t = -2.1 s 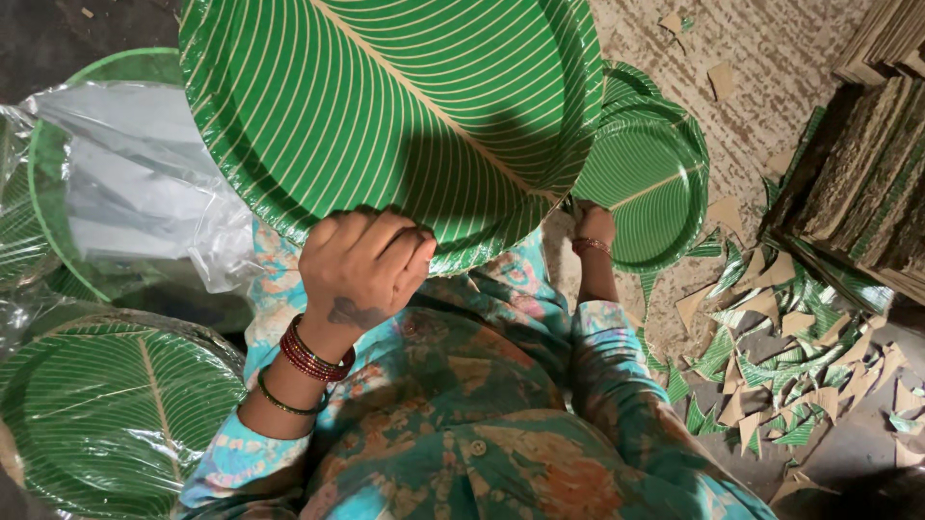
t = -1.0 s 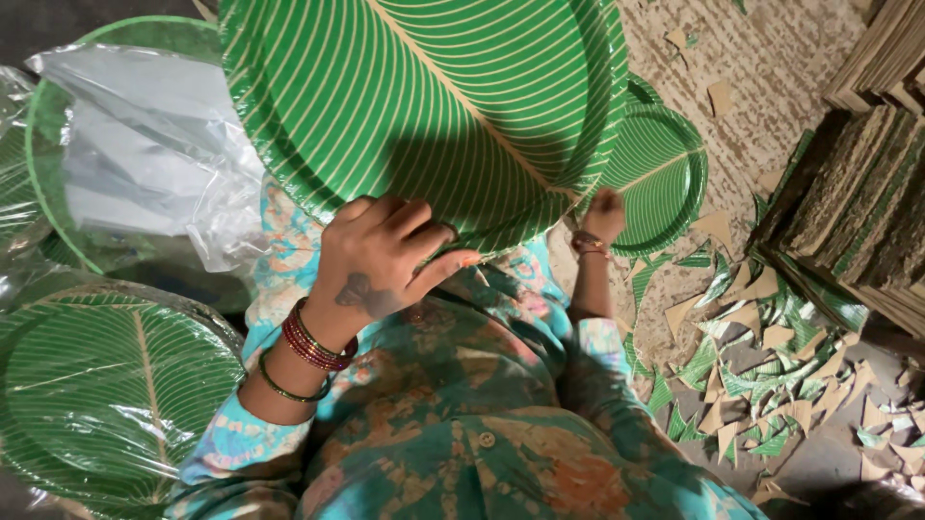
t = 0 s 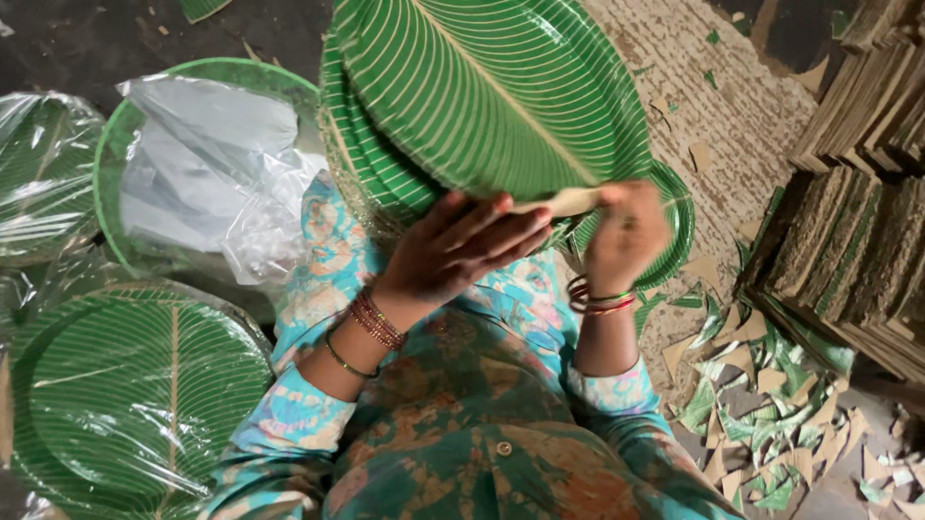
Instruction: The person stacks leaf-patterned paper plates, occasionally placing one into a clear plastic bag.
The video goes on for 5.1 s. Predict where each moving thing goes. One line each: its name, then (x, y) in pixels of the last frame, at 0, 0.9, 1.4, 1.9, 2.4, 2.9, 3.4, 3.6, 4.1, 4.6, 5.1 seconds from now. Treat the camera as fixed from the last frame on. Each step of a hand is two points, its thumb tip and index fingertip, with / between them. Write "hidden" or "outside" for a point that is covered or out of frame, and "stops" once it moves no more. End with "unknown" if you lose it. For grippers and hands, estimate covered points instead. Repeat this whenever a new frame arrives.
stack of green leaf-patterned paper plates: (470, 123) (474, 101) (469, 104) (473, 106) (470, 113) (481, 115) (478, 120) (475, 118) (475, 115) (466, 120) (467, 118)
green leaf-patterned paper plate: (494, 87) (647, 207) (635, 215) (635, 215) (635, 215) (635, 215) (635, 215) (635, 215) hidden hidden hidden
green leaf-patterned paper plate: hidden (588, 21) (564, 22) (495, 59) (442, 104) (507, 79) (772, 157) (657, 190) (647, 228) (636, 228) (636, 228)
left hand: (501, 220)/(549, 219) (478, 228)/(506, 214) (480, 229)/(504, 215) (498, 264)/(493, 235) (509, 238)/(488, 230) (499, 255)/(516, 225) (494, 267)/(483, 230) (492, 264)/(484, 226) (489, 264)/(481, 228) (481, 270)/(472, 229) (478, 268)/(472, 226)
right hand: (623, 192)/(613, 194) (593, 261)/(596, 269) (581, 268)/(594, 260) (646, 172)/(652, 159) (518, 252)/(520, 226) (536, 208)/(529, 205) (837, 272)/(834, 250) (682, 238)/(680, 243) (603, 267)/(604, 274) (565, 269)/(602, 251) (564, 273)/(603, 258)

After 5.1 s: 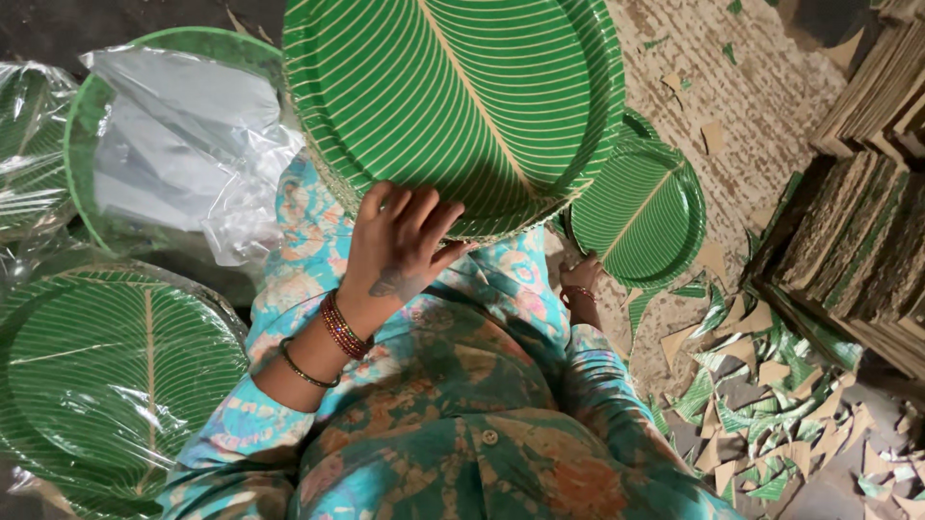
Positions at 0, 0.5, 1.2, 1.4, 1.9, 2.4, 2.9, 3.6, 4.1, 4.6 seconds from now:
green leaf-patterned paper plate: (457, 75) (458, 73) (456, 75) (450, 70) (456, 72) (458, 75) (451, 78) (759, 103) (655, 228) (634, 222)
left hand: (462, 250)/(456, 206) (460, 246)/(454, 205) (462, 239)/(451, 203) (446, 225)/(449, 201) (457, 250)/(455, 234) (456, 254)/(455, 231) (460, 232)/(441, 234) (465, 227)/(469, 203) (463, 220)/(463, 216) (467, 250)/(465, 215)
right hand: (554, 254)/(595, 240) (555, 268)/(599, 239) (612, 181)/(626, 164) (605, 163)/(613, 144) (490, 248)/(486, 227) (495, 237)/(491, 224) (495, 243)/(490, 224) (781, 222)/(760, 211) (618, 228)/(621, 230) (584, 248)/(579, 245)

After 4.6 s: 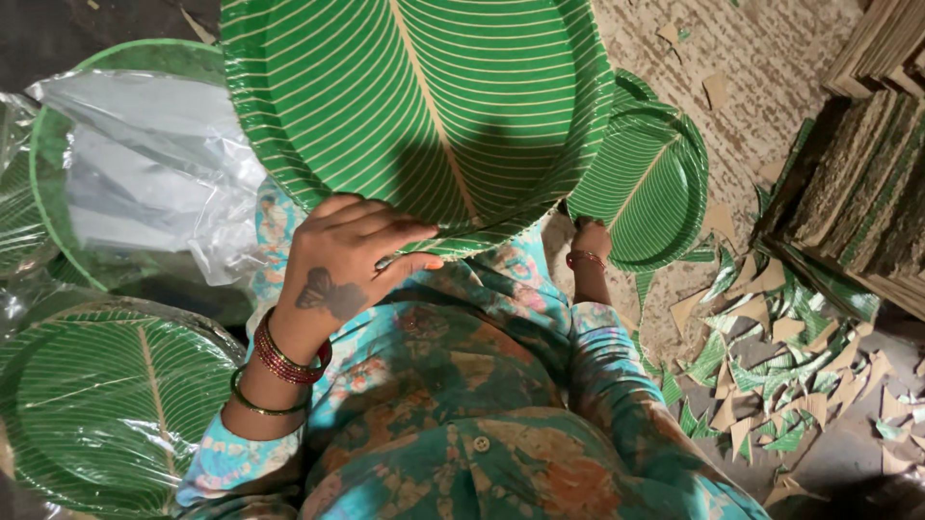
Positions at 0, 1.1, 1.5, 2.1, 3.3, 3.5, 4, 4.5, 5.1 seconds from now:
stack of green leaf-patterned paper plates: (416, 90) (396, 112) (410, 121) (424, 99) (431, 92) (426, 97) (420, 105) (421, 106) (429, 131)
green leaf-patterned paper plate: (421, 75) (352, 137) (429, 119) (720, 167) (659, 186) (648, 184) stops
green leaf-patterned paper plate: hidden hidden hidden (500, 89) (503, 55) (493, 63) (480, 99) (458, 156) (290, 343)
left hand: (436, 265)/(430, 229) (431, 279)/(430, 243) (427, 261)/(397, 246) (438, 258)/(408, 230) (444, 262)/(412, 234) (440, 263)/(408, 237) (437, 264)/(405, 237) (427, 267)/(404, 246) (437, 252)/(430, 220)
right hand: (585, 221)/(580, 218) (452, 272)/(467, 253) (550, 251)/(564, 256) (766, 236)/(758, 227) (600, 236)/(612, 225) (637, 258)/(657, 260) (619, 255)/(643, 243) (623, 185)/(640, 169) (461, 260)/(459, 249)

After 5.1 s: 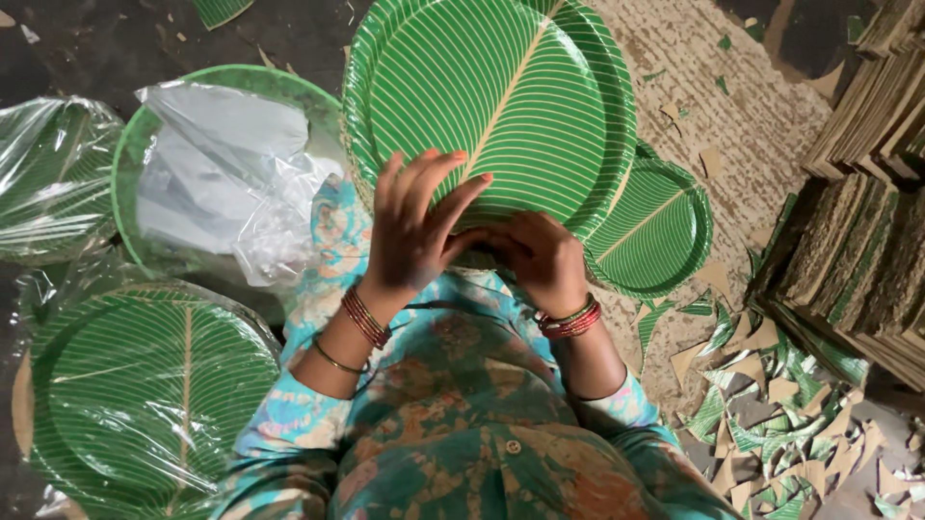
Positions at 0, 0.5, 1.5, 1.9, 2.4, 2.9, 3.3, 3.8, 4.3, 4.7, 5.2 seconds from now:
stack of green leaf-patterned paper plates: (488, 123) (493, 111) (490, 112) (489, 109) (487, 112) (480, 120) (485, 112) (492, 108) (491, 110) (498, 104) (494, 113)
green leaf-patterned paper plate: (494, 110) (822, 113) (666, 214) (643, 217) (643, 217) (643, 217) (643, 217) hidden hidden hidden hidden
green leaf-patterned paper plate: hidden (540, 86) (574, 61) (577, 52) (501, 91) (491, 90) (749, 170) (647, 226) (654, 218) stops
green leaf-patterned paper plate: hidden hidden hidden hidden hidden hidden (492, 89) (524, 78) (523, 80) (527, 76) (498, 91)
left hand: (478, 226)/(479, 193) (484, 220)/(471, 213) (478, 211)/(456, 221) (489, 256)/(475, 225) (490, 213)/(457, 225) (492, 224)/(517, 207) (472, 219)/(498, 205) (467, 207)/(494, 196) (469, 208)/(493, 198) (500, 243)/(490, 212) (497, 238)/(491, 225)
right hand: (495, 238)/(495, 228) (902, 266)/(861, 252) (597, 267)/(602, 268) (604, 244)/(620, 235) (561, 207)/(561, 196) (566, 204)/(559, 204) (830, 231)/(806, 241) (596, 265)/(601, 273) (591, 273)/(596, 262) (650, 189)/(653, 174) (567, 189)/(562, 180)

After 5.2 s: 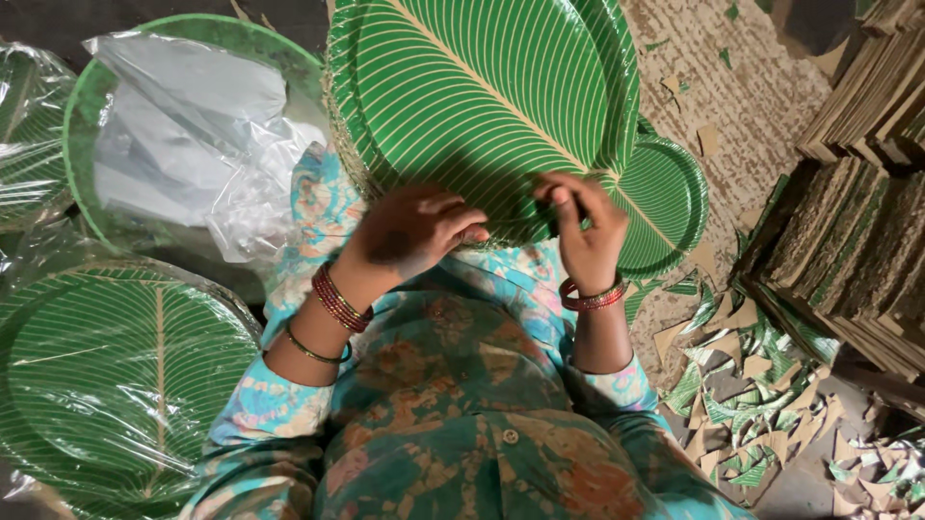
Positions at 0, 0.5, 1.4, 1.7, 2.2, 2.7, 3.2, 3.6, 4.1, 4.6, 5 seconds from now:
stack of green leaf-patterned paper plates: (480, 101) (483, 103) (482, 97) (487, 95) (482, 98) (488, 95) (489, 102) (503, 111) (494, 101) stops
green leaf-patterned paper plate: (484, 87) (487, 88) (659, 182) (635, 211) (650, 213) (673, 206) stops
green leaf-patterned paper plate: hidden hidden (487, 86) (491, 84) (487, 87) (491, 85) (493, 87) (530, 76) (652, 174) (646, 228) (665, 199)
left hand: (482, 236)/(476, 222) (479, 211)/(501, 176) (463, 211)/(493, 196) (465, 212)/(490, 202) (462, 210)/(485, 202) (483, 253)/(476, 224) (490, 224)/(479, 209) (491, 215)/(537, 206) (486, 228)/(491, 216) (504, 244)/(486, 220) (483, 262)/(489, 215)
right hand: (556, 185)/(551, 174) (506, 228)/(510, 211) (696, 213)/(693, 221) (581, 248)/(576, 244) (588, 264)/(585, 259) (633, 176)/(634, 165) (524, 235)/(526, 213) (649, 198)/(634, 194) (669, 218)/(668, 228) (606, 248)/(604, 250) (672, 234)/(666, 237)

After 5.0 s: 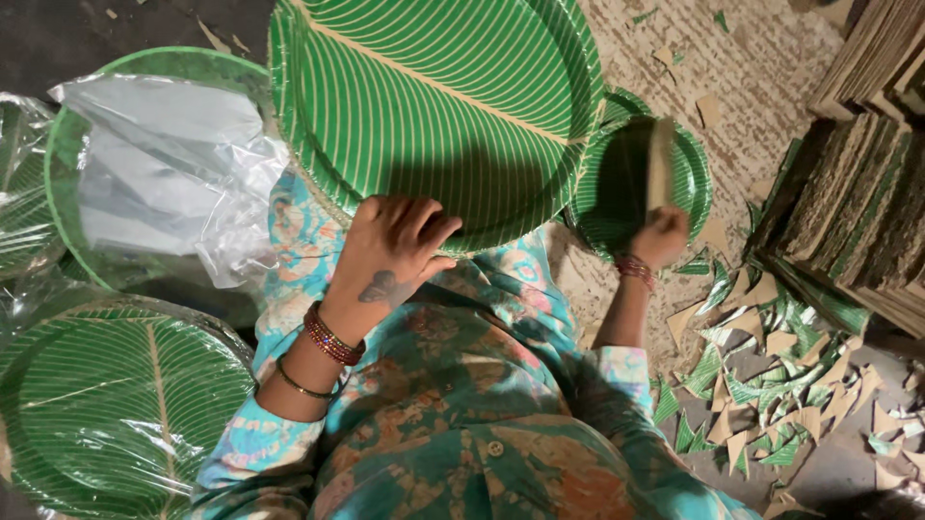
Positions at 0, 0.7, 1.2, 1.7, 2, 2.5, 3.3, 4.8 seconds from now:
stack of green leaf-patterned paper plates: (437, 98) (432, 85) (434, 72) (422, 77) (442, 85) (426, 108) (433, 97) (456, 84)
green leaf-patterned paper plate: (661, 170) (725, 75) (646, 142) (638, 139) (638, 139) (638, 139) (638, 139) hidden
green leaf-patterned paper plate: (438, 87) (436, 73) (437, 57) (424, 64) (444, 73) (428, 89) (444, 80) (650, 139)
left hand: (452, 267)/(451, 219) (441, 259)/(434, 217) (442, 249)/(444, 200) (445, 251)/(437, 205) (444, 247)/(438, 219) (436, 232)/(426, 230) (448, 233)/(472, 221) (483, 251)/(462, 225)
right hand: (670, 208)/(664, 211) (715, 185)/(723, 176) (606, 166)/(595, 180) (647, 131)/(645, 123) (494, 220)/(503, 189) (471, 241)/(463, 223) (472, 208)/(466, 201) (604, 178)/(614, 167)

